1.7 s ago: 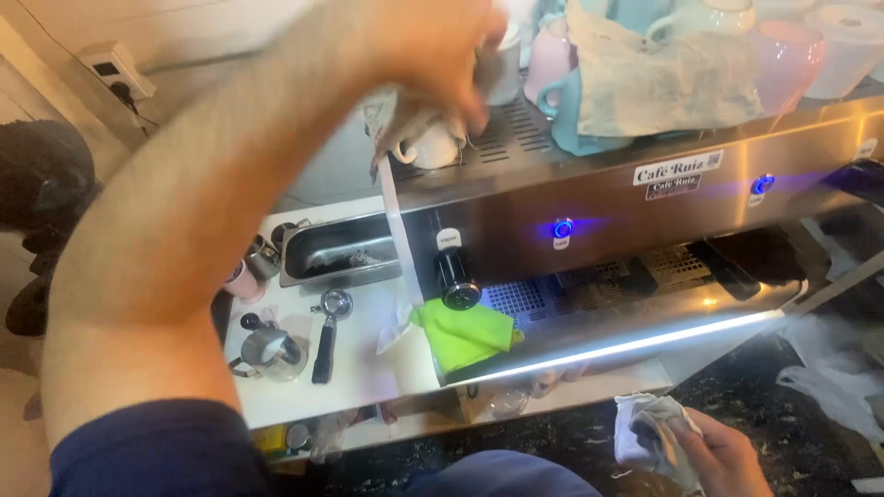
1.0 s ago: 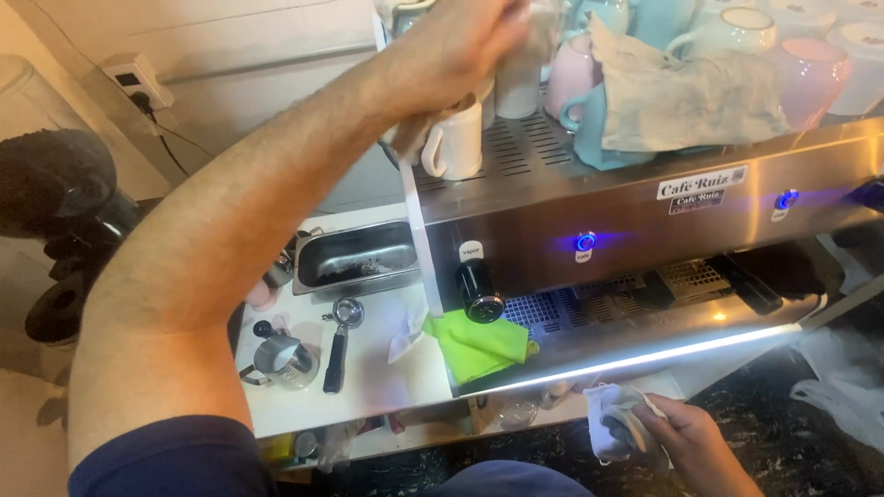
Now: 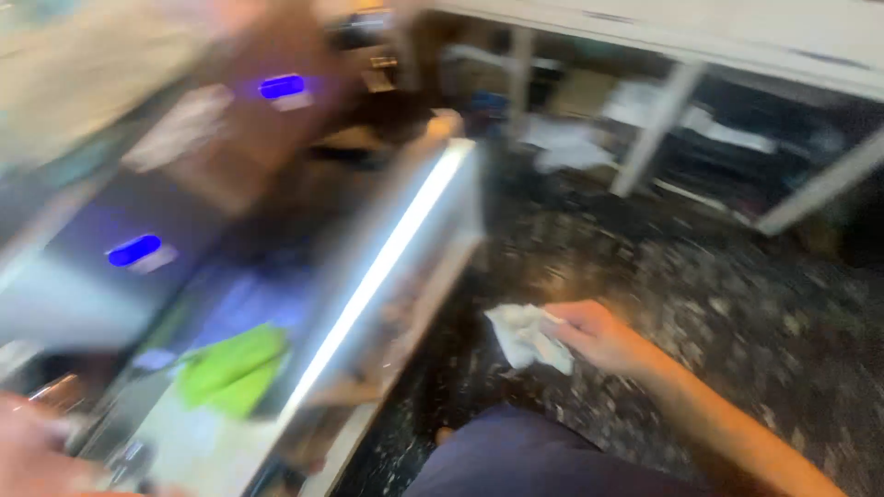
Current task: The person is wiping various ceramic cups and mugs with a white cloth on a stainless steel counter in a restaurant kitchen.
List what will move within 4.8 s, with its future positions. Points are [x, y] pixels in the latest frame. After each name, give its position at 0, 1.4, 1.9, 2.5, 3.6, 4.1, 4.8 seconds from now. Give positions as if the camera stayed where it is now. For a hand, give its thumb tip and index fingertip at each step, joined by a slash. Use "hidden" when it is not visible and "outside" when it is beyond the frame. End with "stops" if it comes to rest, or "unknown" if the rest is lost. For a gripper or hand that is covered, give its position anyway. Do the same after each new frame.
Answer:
right hand: [548, 325]/[544, 335] outside outside outside outside outside outside

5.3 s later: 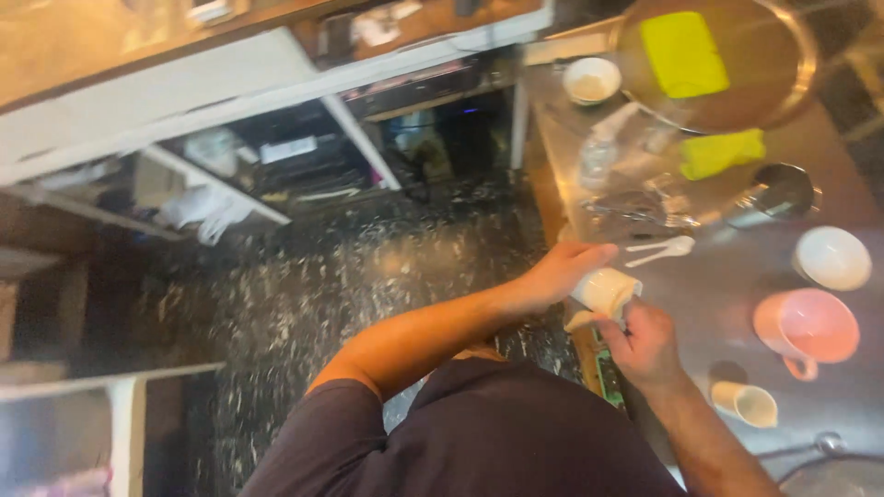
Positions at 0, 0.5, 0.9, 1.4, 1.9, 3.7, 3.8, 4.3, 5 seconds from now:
beige cloth: [608, 315] [636, 355] [788, 441] outside [735, 418] outside [857, 362] [822, 404] [809, 434]
white ceramic mug: [605, 291] [647, 311] [789, 386] [769, 329] [790, 362] [809, 333] [810, 328] [824, 355] [813, 369]
left hand: [613, 252]/[617, 267] [660, 278]/[671, 287] [847, 357]/[865, 374] [834, 290]/[826, 327] [790, 375]/outside outside [881, 316]/outside [865, 323]/[883, 344] [854, 374]/outside
right hand: [595, 315]/[623, 334] [641, 327]/[658, 349] [763, 415]/[783, 410] [803, 400]/[819, 394] [833, 398]/[799, 396] [860, 386]/outside [877, 395]/outside [829, 394]/[830, 396] [790, 418]/[788, 375]

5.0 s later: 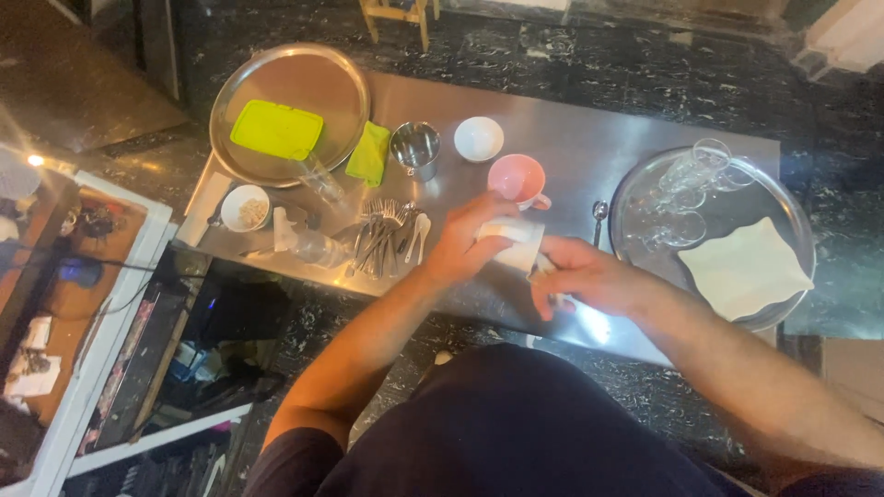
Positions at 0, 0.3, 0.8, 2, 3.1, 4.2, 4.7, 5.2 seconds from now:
beige cloth: [550, 279] [538, 249] [548, 259] [541, 246] [555, 215] [521, 267] [538, 268] [531, 257]
white ceramic mug: [512, 243] [507, 252] [516, 251] [488, 223] [439, 225] [503, 230] [512, 245] [496, 257]
left hand: [516, 236]/[523, 213] [525, 207]/[524, 229] [516, 231]/[528, 214] [465, 201]/[486, 193] [408, 185]/[444, 195] [496, 196]/[508, 196] [526, 199]/[525, 208] [499, 214]/[502, 228]
right hand: [535, 283]/[508, 264] [543, 273]/[536, 277] [538, 274]/[521, 286] [562, 247]/[539, 220] [609, 209]/[601, 228] [509, 282]/[523, 277] [516, 292]/[517, 262] [517, 281]/[511, 268]

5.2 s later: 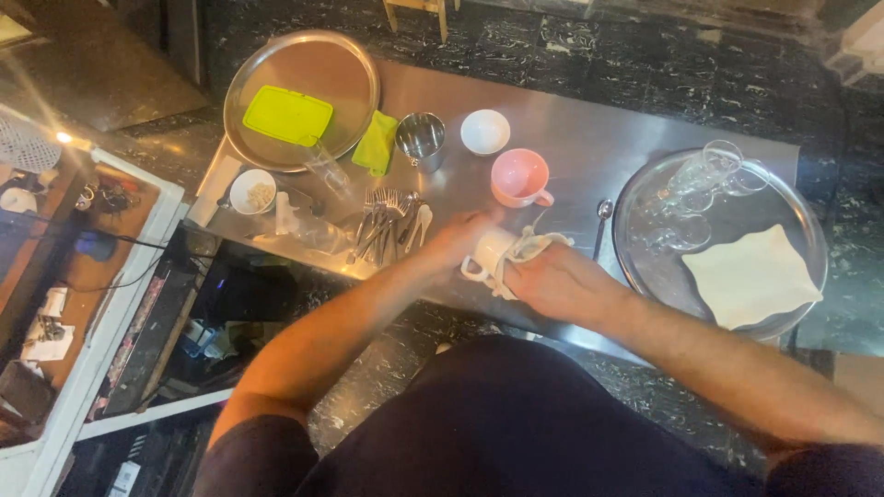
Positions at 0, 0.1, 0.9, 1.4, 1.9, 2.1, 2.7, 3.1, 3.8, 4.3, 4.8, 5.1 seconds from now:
beige cloth: [525, 255] [531, 254] [521, 264] [526, 247] [511, 263] [513, 258] [572, 245] [514, 268] [512, 269] [516, 248] [539, 262] [508, 257]
white ceramic mug: [492, 254] [503, 242] [514, 232] [510, 224] [495, 236] [487, 239] [456, 220] [479, 219] [487, 228] [479, 229] [458, 230] [464, 227]
left hand: [497, 211]/[501, 225] [495, 205]/[505, 204] [505, 203]/[518, 202] [514, 223]/[524, 197] [483, 209]/[496, 204] [471, 213]/[488, 206] [439, 178]/[453, 186] [475, 236]/[480, 200] [464, 213]/[478, 194] [465, 217]/[473, 197] [427, 207]/[452, 197] [436, 214]/[459, 204]
right hand: [510, 279]/[504, 266] [504, 282]/[511, 276] [494, 291]/[519, 270] [521, 262]/[518, 242] [497, 266]/[495, 250] [485, 279]/[487, 269] [581, 242]/[591, 246] [496, 284]/[494, 260] [521, 225]/[512, 223] [488, 262]/[483, 266] [559, 258]/[556, 253] [524, 259]/[531, 230]

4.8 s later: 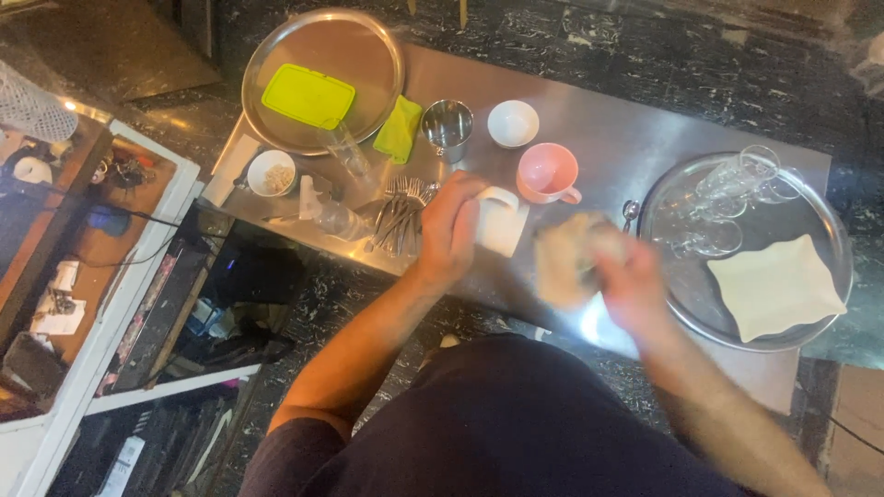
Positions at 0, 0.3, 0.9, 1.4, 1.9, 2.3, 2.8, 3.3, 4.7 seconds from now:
beige cloth: [569, 258] [538, 251] [547, 266] [551, 265] [560, 244] [533, 273] [578, 224] [567, 203] [484, 273]
white ceramic mug: [500, 224] [507, 220] [514, 228] [534, 236] [526, 229] [523, 231] [527, 226] [525, 217] [476, 234]
left hand: [470, 198]/[495, 188] [479, 206]/[502, 196] [512, 252]/[513, 173] [522, 196]/[537, 205] [535, 184]/[545, 194] [523, 191]/[530, 196] [501, 202]/[508, 217] [529, 216]/[509, 217] [461, 212]/[480, 201]
right hand: [591, 255]/[588, 249] [556, 255]/[565, 224] [552, 237]/[542, 229] [534, 279]/[547, 266] [540, 268]/[554, 261] [519, 276]/[545, 261] [561, 221]/[567, 210] [544, 232]/[550, 221] [502, 252]/[506, 191]

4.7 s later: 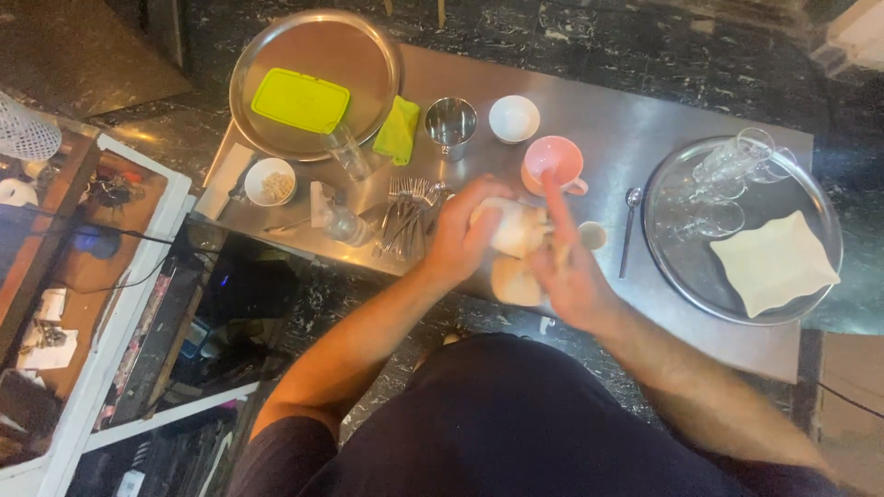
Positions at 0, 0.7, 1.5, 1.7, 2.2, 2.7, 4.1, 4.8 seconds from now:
beige cloth: [522, 266] [621, 244] [590, 250] [579, 257] [589, 250] [608, 220] [587, 195] [549, 225]
white ceramic mug: [512, 228] [494, 216] [568, 222] [578, 220] [564, 220] [543, 205] [543, 197] [534, 207]
left hand: [500, 205]/[515, 194] [475, 160]/[510, 188] [564, 204]/[573, 191] [574, 187]/[590, 189] [567, 205]/[583, 179] [544, 194]/[556, 164] [578, 224]/[548, 159] [555, 242]/[564, 159]
right hand: [540, 244]/[540, 183] [629, 240]/[645, 219] [591, 230]/[576, 230] [570, 264]/[590, 257] [591, 220]/[586, 224] [623, 205]/[621, 201] [576, 227]/[572, 212] [599, 248]/[573, 224]

